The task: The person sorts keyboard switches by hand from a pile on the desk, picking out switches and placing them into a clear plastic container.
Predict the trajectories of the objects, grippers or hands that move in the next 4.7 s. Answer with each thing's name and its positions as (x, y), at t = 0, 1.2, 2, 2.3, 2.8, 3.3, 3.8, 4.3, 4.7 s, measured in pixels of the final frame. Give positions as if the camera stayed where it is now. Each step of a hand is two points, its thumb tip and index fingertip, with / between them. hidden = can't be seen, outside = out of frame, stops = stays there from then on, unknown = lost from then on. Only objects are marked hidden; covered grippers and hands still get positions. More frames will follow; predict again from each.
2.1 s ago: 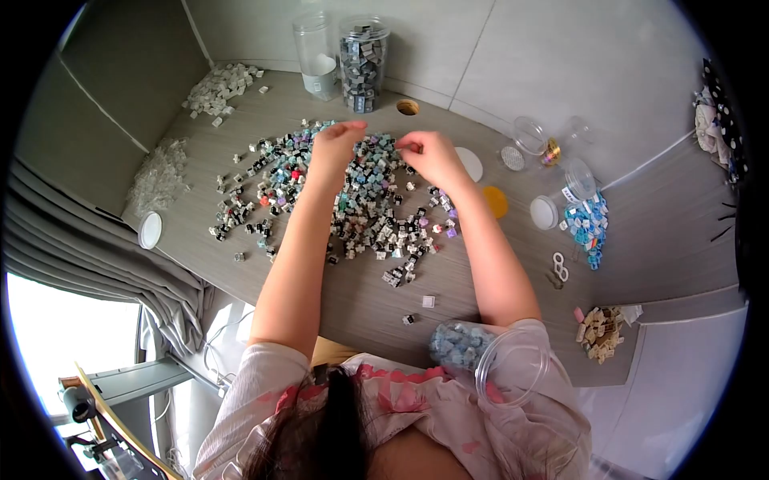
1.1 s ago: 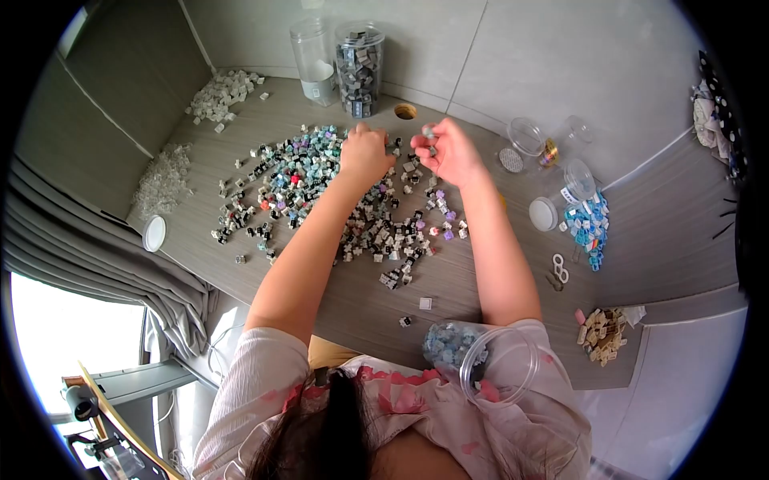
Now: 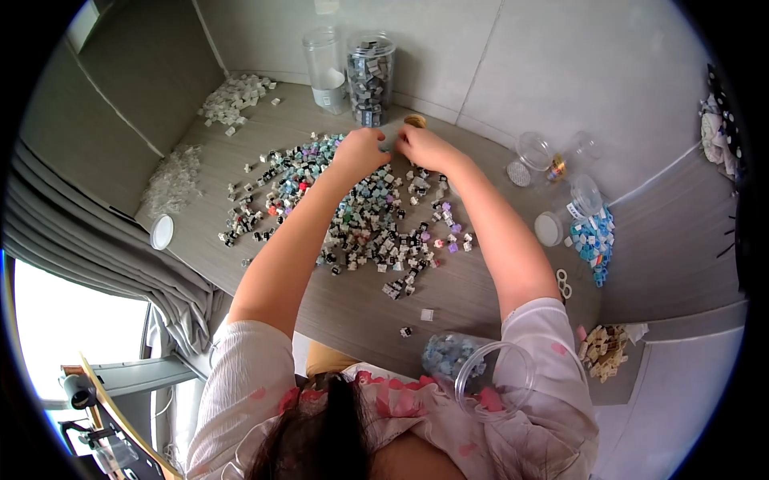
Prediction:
handful of light blue keyboard switches: hidden hidden hidden (417, 161) (420, 167) (424, 173) (466, 191) (539, 225) (492, 402)
handful of light blue keyboard switches: hidden hidden (340, 173) (342, 173) (345, 173) (348, 173) (351, 179) (355, 187) (418, 292)
left hand: (388, 157)/(378, 146) (377, 168)/(370, 164) (338, 154)/(361, 149) (370, 172)/(372, 167) (378, 180)/(372, 173) (344, 156)/(362, 163) (379, 202)/(376, 193) (352, 170)/(367, 181) (429, 234)/(442, 264)
right hand: (396, 141)/(400, 139) (401, 173)/(402, 166) (390, 177)/(396, 169) (414, 135)/(405, 151) (393, 187)/(388, 178) (430, 145)/(415, 165) (389, 205)/(396, 196) (560, 197)/(543, 223) (481, 397)/(479, 397)

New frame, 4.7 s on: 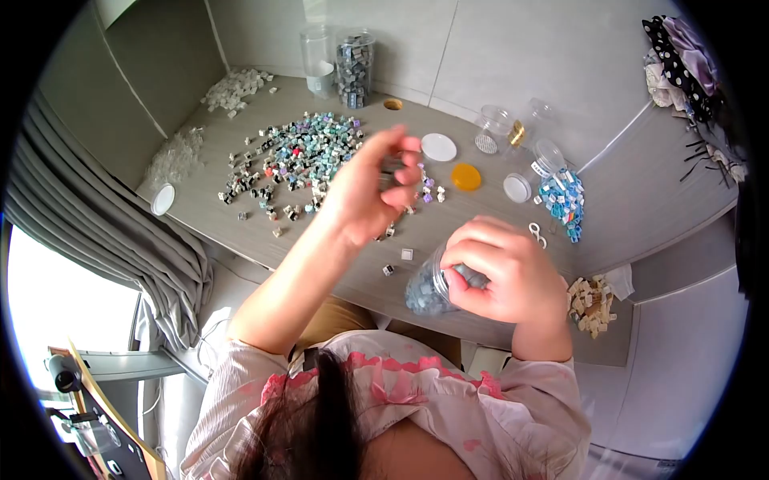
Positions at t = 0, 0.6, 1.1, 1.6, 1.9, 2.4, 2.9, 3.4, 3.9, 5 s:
handful of light blue keyboard switches: hidden hidden hidden hidden hidden hidden hidden (379, 162) hidden (410, 185)
left hand: (395, 129)/(406, 148) (511, 284)/(508, 261) (330, 165)/(335, 157) (349, 168)/(350, 157) (351, 162)/(350, 156) (352, 165)/(348, 159) (314, 141)/(317, 139) (309, 193)/(308, 184) (301, 219)/(296, 201) (313, 202)/(319, 206)
right hand: (458, 275)/(455, 267) (577, 247)/(554, 252) (369, 165)/(365, 161) (368, 161)/(368, 159) (386, 157)/(380, 157) (378, 161)/(379, 161) (368, 180)/(372, 175) (377, 153)/(378, 166) (358, 201)/(355, 189) (398, 170)/(390, 180)

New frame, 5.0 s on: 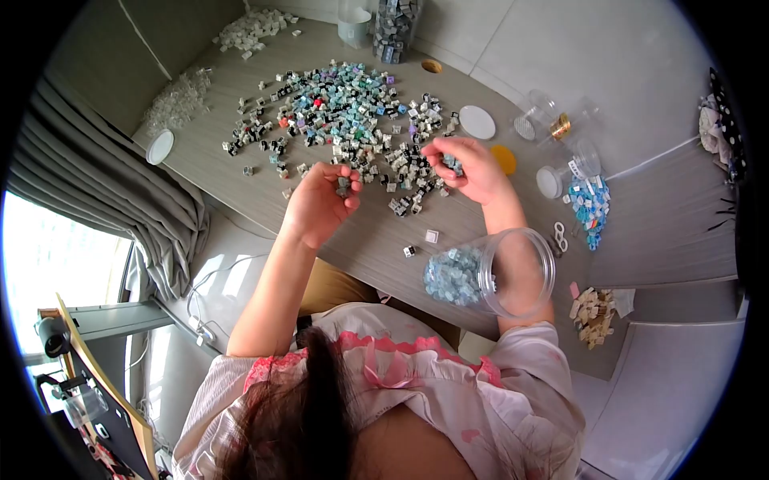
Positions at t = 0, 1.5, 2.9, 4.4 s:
clear plastic jar of light blue switches: (485, 275) hidden (490, 279) (407, 224)
handful of light blue keyboard switches: (452, 163) (579, 265) hidden hidden
left hand: (337, 167)/(344, 173) (531, 293)/(540, 280) (271, 157)/(266, 147) (270, 139)/(271, 126)
right hand: (441, 144)/(429, 153) (596, 226)/(578, 253) (458, 317)/(505, 230) (430, 218)/(439, 160)

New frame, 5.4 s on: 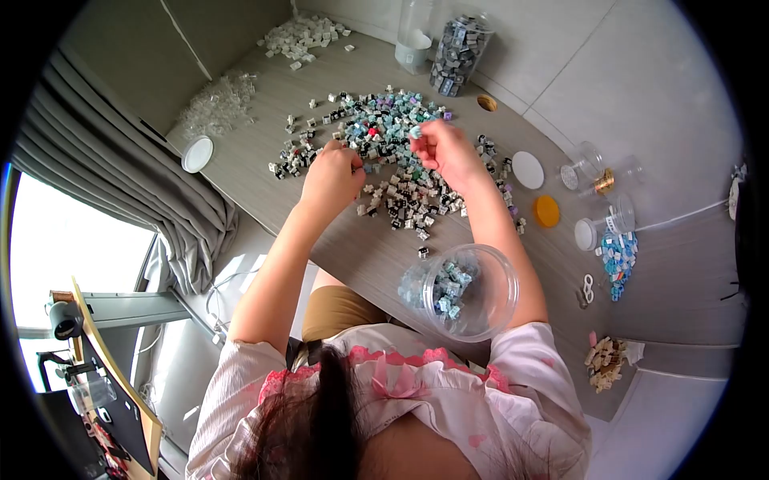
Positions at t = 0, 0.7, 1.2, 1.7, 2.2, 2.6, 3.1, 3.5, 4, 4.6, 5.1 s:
handful of light blue keyboard switches: (417, 133) hidden hidden hidden hidden (457, 133) (460, 133) (462, 133) hidden hidden hidden
handful of light blue keyboard switches: hidden hidden hidden (366, 147) (368, 143) (370, 140) hidden hidden hidden (348, 135) (311, 133)
left hand: (359, 176)/(357, 166) (361, 157)/(364, 160) (378, 169)/(372, 160) (370, 120)/(380, 128) (375, 169)/(361, 163) (361, 123)/(383, 125) (396, 153)/(392, 141) (401, 151)/(398, 140) (398, 155)/(394, 146) (347, 109)/(350, 117) (306, 101)/(308, 118)
right hand: (421, 129)/(414, 138) (416, 162)/(418, 157) (411, 144)/(414, 150) (419, 138)/(420, 145) (405, 161)/(412, 153) (460, 116)/(440, 119) (411, 153)/(417, 145) (459, 111)/(444, 115) (430, 159)/(422, 148) (431, 132)/(428, 138) (417, 146)/(429, 141)

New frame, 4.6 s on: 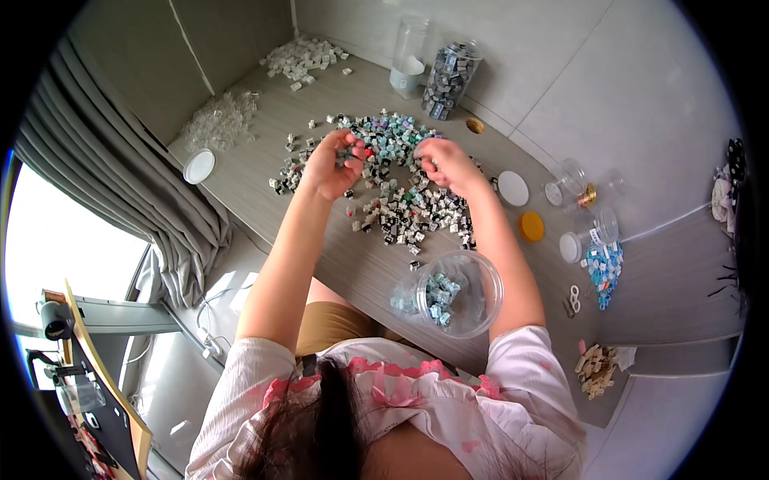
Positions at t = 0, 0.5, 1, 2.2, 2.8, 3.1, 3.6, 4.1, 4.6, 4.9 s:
handful of light blue keyboard switches: hidden hidden (450, 157) hidden hidden (444, 141) hidden hidden hidden hidden
handful of light blue keyboard switches: (346, 155) (312, 152) hidden hidden hidden hidden hidden hidden (359, 157) (339, 169)
left hand: (345, 130)/(349, 138) (308, 121)/(310, 137) (372, 152)/(370, 146) (371, 136)/(369, 141) (372, 128)/(368, 127) (388, 143)/(379, 135) (379, 139)/(373, 140) (388, 148)/(382, 141) (361, 137)/(371, 143) (336, 146)/(341, 150)
right hand: (422, 153)/(419, 158) (410, 166)/(420, 162) (445, 132)/(433, 140) (403, 138)/(397, 138) (388, 144)/(394, 144) (448, 119)/(437, 127) (398, 162)/(409, 156) (405, 142)/(416, 154) (410, 153)/(419, 165) (397, 163)/(394, 152)

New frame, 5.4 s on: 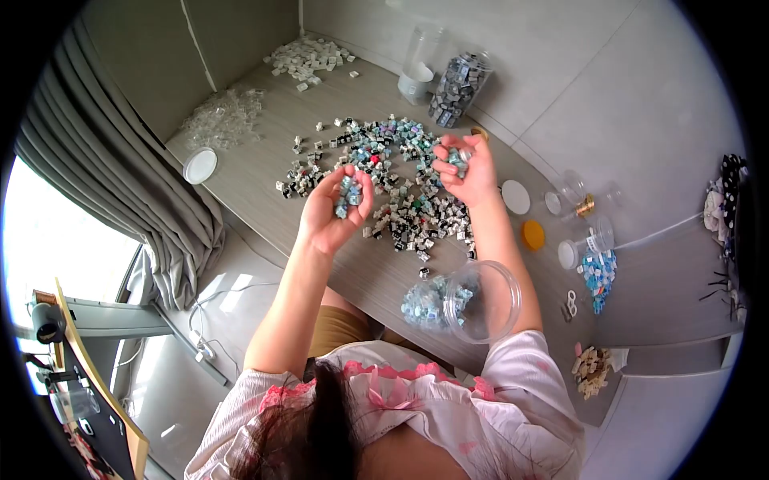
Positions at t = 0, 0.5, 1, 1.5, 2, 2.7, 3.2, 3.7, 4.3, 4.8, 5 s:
handful of light blue keyboard switches: (348, 196) (449, 215) hidden hidden hidden hidden hidden hidden hidden hidden hidden
left hand: (341, 167)/(348, 171) (432, 173)/(455, 181) (536, 281)/(533, 278) (433, 233)/(437, 229) (389, 161)/(386, 148) (382, 117)/(386, 118) (391, 143)/(393, 134) (391, 147)/(390, 137) (341, 101)/(349, 100) (379, 120)/(380, 107) (382, 125)/(386, 112)
right hand: (462, 136)/(451, 145) (479, 282)/(487, 281) (590, 232)/(569, 251) (413, 163)/(409, 155) (414, 146)/(422, 144) (418, 116)/(413, 121) (405, 147)/(409, 139) (432, 104)/(425, 116) (408, 107)/(411, 108) (415, 95)/(408, 105) (437, 92)/(418, 97)

